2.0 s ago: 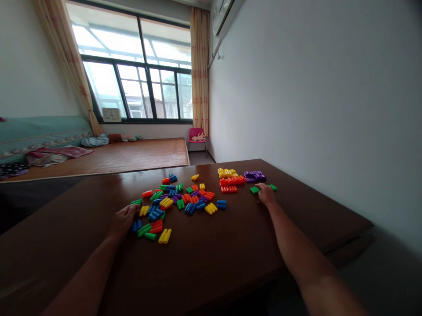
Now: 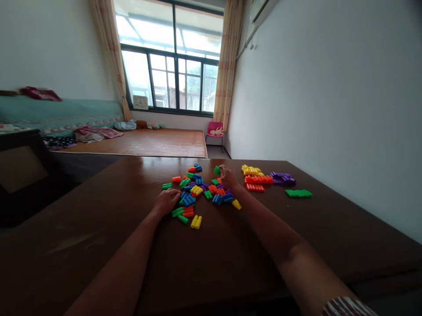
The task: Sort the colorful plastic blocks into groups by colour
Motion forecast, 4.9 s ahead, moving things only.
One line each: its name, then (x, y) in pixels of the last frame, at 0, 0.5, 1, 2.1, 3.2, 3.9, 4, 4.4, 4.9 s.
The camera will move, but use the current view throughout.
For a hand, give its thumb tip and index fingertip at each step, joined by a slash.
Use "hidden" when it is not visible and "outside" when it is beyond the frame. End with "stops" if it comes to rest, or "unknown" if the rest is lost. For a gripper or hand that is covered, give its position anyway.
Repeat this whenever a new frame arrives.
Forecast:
green plastic block: (218, 170) (277, 192) (298, 186) (293, 192) stops
blue plastic block: (218, 199) (218, 199) (218, 199) (218, 199) (220, 201) (268, 197) (268, 200) stops
blue plastic block: (228, 198) (228, 198) (228, 198) (228, 198) (228, 198) (228, 198) (228, 198) (228, 198) (264, 185)
right hand: (221, 171)/(218, 168) (283, 187)/(282, 190) (295, 186)/(299, 184) (291, 193)/(292, 189) (219, 206)/(216, 198) (267, 190)/(271, 193) (266, 194)/(273, 197) (262, 186)/(263, 186) (258, 188)/(259, 184)

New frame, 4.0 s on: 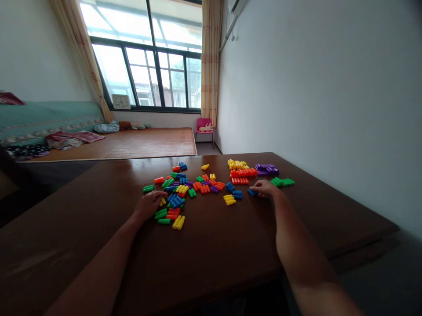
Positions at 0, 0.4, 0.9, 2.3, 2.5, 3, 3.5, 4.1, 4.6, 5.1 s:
blue plastic block: (229, 186) (229, 186) (246, 178) (257, 189) (257, 188) hidden hidden (258, 193) stops
blue plastic block: (237, 195) (237, 195) (237, 195) (237, 195) (237, 195) (237, 195) (240, 190) (253, 190) stops
left hand: (162, 197)/(167, 195) (161, 198)/(167, 196) (162, 198)/(167, 196) (161, 199)/(168, 197) (161, 199)/(167, 196) (161, 199)/(167, 196) (161, 199)/(167, 196) (161, 199)/(167, 197) (180, 209)/(185, 200) (166, 201)/(173, 195)
right hand: (249, 187)/(256, 189) (245, 180)/(246, 180) (242, 182)/(243, 178) (258, 185)/(256, 184) (258, 188)/(258, 184) (249, 185)/(251, 181) (241, 193)/(237, 186) (257, 186)/(259, 188) (249, 180)/(246, 177) (219, 198)/(212, 193)

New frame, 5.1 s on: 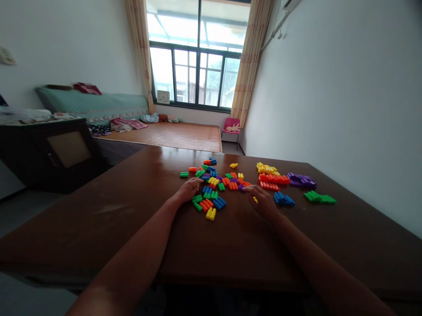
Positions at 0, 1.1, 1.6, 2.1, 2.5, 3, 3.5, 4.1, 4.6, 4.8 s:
blue plastic block: hidden (206, 169) (239, 162) (307, 196) (298, 193) (287, 195) stops
left hand: (199, 187)/(204, 183) (195, 184)/(201, 184) (194, 185)/(200, 184) (195, 184)/(199, 183) (196, 184)/(199, 183) (197, 184)/(200, 184) (196, 184)/(200, 184) (195, 185)/(200, 185) (187, 179)/(193, 177) (183, 178)/(185, 172)
right hand: (249, 195)/(243, 189) (206, 171)/(208, 167) (235, 166)/(235, 162) (304, 202)/(303, 192) (300, 199)/(297, 185) (292, 200)/(287, 185) (294, 196)/(291, 190) (224, 174)/(220, 170) (204, 159)/(204, 160) (202, 166)/(203, 165)

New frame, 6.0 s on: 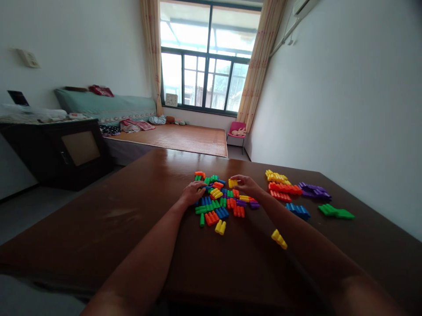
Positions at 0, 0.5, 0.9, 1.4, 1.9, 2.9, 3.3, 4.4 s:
yellow plastic block: (233, 183) (320, 199) (312, 201) (312, 192) (297, 175) (283, 175) hidden hidden
yellow three-peg block: (216, 193) (216, 193) (216, 193) (216, 193) (216, 193) (216, 193) (216, 193) (291, 176)
right hand: (232, 188)/(230, 181) (327, 191)/(324, 195) (315, 197)/(315, 196) (319, 189)/(320, 192) (294, 175)/(298, 171) (284, 169)/(286, 173) (236, 188)/(232, 186) (295, 177)/(297, 178)

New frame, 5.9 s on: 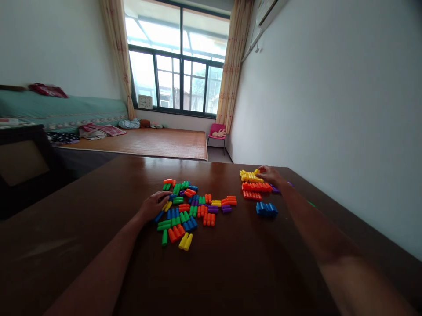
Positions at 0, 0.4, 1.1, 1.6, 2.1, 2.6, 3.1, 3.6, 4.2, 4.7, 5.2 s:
yellow two-peg block: (216, 203) (216, 203) (216, 203) (217, 202) (255, 172) (252, 173) (248, 172) (248, 166) (258, 172) hidden hidden
right hand: (256, 176)/(256, 171) (250, 174)/(249, 169) (221, 188)/(219, 188) (218, 204)/(216, 200) (255, 170)/(257, 170) (250, 168)/(251, 170) (244, 170)/(249, 171) (247, 163)/(250, 164) (256, 169)/(258, 171) (196, 199)/(194, 198) (175, 206)/(169, 205)

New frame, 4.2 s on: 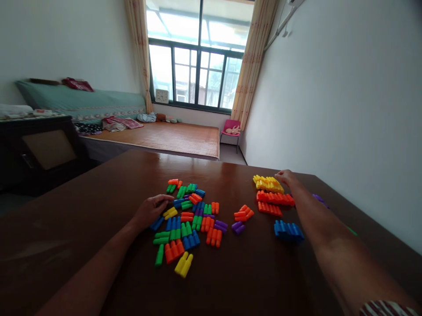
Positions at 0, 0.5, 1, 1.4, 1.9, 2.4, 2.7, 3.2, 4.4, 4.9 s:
yellow two-peg block: (170, 213) (170, 213) (176, 211) (274, 176) (276, 184) hidden hidden hidden hidden hidden
yellow two-peg block: (184, 264) (184, 264) (184, 264) (184, 264) (184, 264) (187, 267) (200, 250) (268, 180) hidden hidden
orange plastic block: (247, 212) (247, 212) (247, 212) (247, 212) (247, 212) (247, 212) (247, 212) (247, 212) (261, 200) (288, 212)
right hand: (275, 176)/(277, 178) (201, 210)/(198, 208) (177, 215)/(169, 213) (272, 177)/(274, 176) (282, 181)/(283, 183) (181, 291)/(174, 270) (199, 267)/(182, 266) (269, 187)/(263, 176) (258, 207)/(260, 201) (282, 209)/(291, 216)

